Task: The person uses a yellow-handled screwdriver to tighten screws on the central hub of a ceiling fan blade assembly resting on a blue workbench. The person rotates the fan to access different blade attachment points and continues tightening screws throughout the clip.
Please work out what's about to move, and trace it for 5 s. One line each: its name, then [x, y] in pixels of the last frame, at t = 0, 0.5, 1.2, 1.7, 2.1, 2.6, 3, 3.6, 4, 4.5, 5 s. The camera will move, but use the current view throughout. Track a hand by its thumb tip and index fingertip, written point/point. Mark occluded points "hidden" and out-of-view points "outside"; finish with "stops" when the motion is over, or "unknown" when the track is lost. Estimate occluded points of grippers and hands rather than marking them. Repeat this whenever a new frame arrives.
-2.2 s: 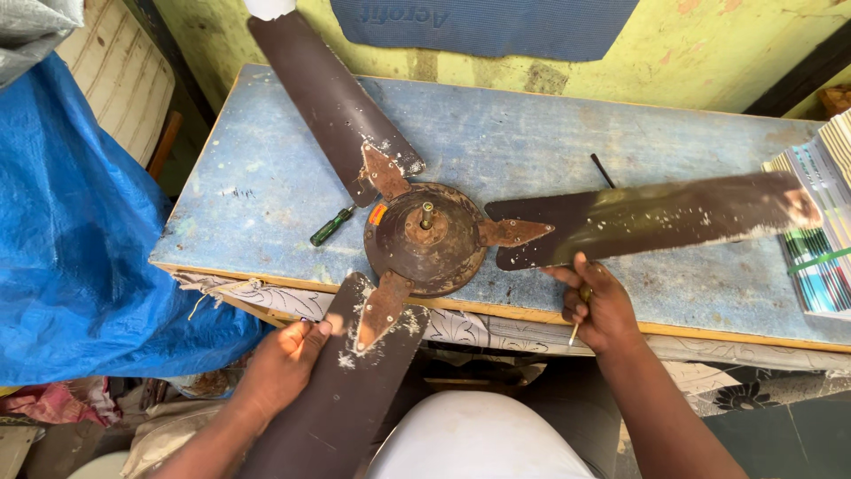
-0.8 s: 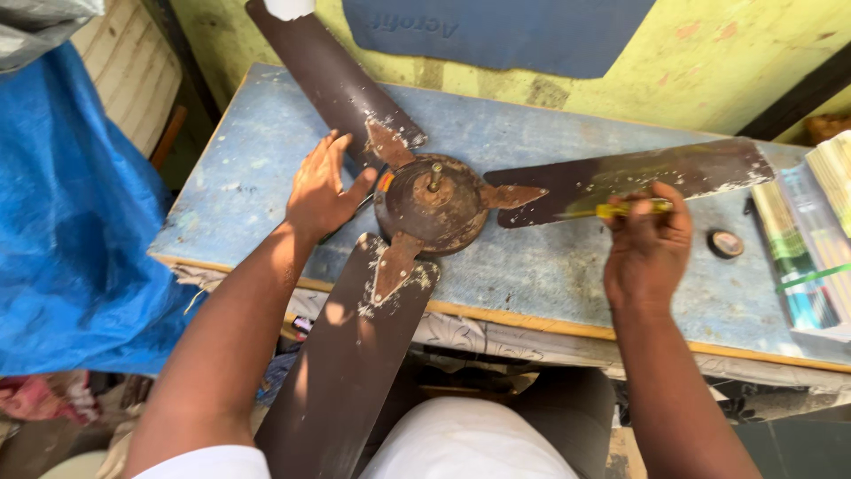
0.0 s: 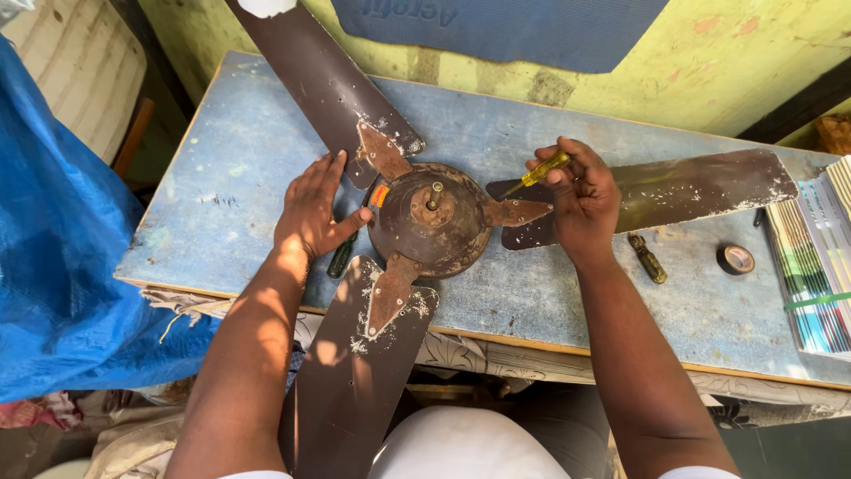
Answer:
yellow-handled screwdriver: [535, 174] [517, 193] [507, 198] [519, 167] [512, 175] [509, 175] [504, 172] [510, 175] [505, 142] [476, 142] [475, 135]
left hand: [372, 214]/[338, 152] [376, 250]/[361, 169] [381, 261]/[362, 170] stops
right hand: [549, 173]/[560, 143] [525, 190]/[529, 162] [507, 190]/[505, 170] [534, 160]/[531, 138] [523, 170]/[519, 146] [519, 172]/[515, 149] [515, 167]/[504, 147] [516, 163]/[512, 140] [515, 134]/[521, 106] [478, 136]/[491, 109] [475, 130]/[487, 101]

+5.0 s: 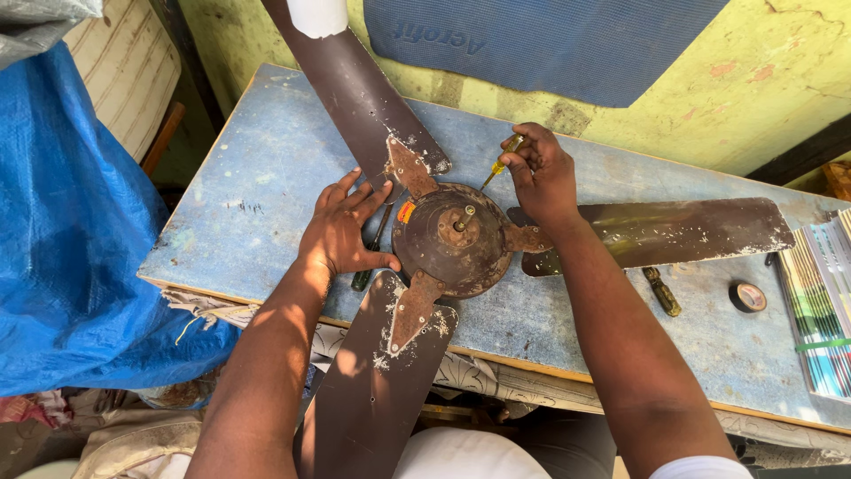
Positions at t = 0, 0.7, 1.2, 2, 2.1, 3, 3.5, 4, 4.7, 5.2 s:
yellow-handled screwdriver: [503, 161] [496, 164] [491, 164] [492, 168] [486, 167] [445, 156] [445, 155] [445, 155] [430, 166] [430, 165]
right hand: [503, 156]/[516, 129] [493, 162]/[502, 135] [489, 160]/[491, 134] [494, 162]/[490, 145] [489, 163]/[488, 140] [450, 152]/[450, 130] [447, 151]/[447, 127] [442, 152]/[439, 133] [429, 163]/[424, 143] [429, 164]/[424, 144]

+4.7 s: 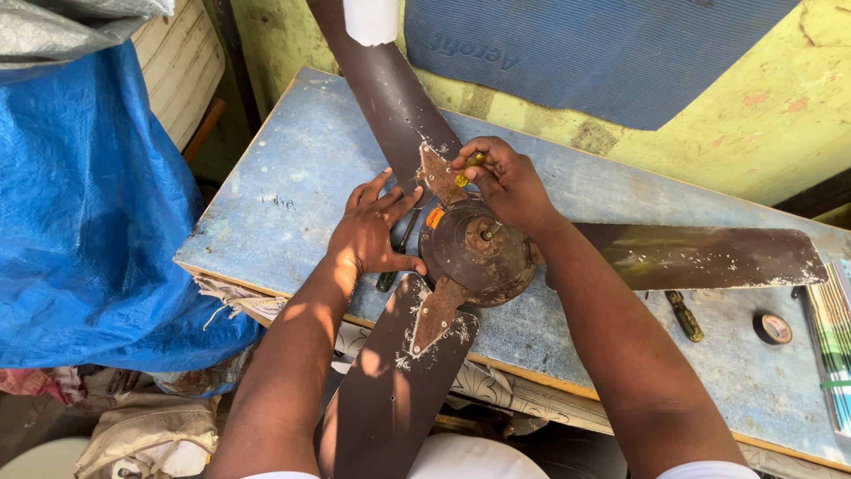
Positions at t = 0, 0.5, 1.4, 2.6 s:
yellow-handled screwdriver: [467, 174] [467, 173] [458, 175] [436, 213]
right hand: [466, 171]/[463, 151] [466, 171]/[463, 152] [455, 168]/[453, 149] [442, 213]/[427, 195]

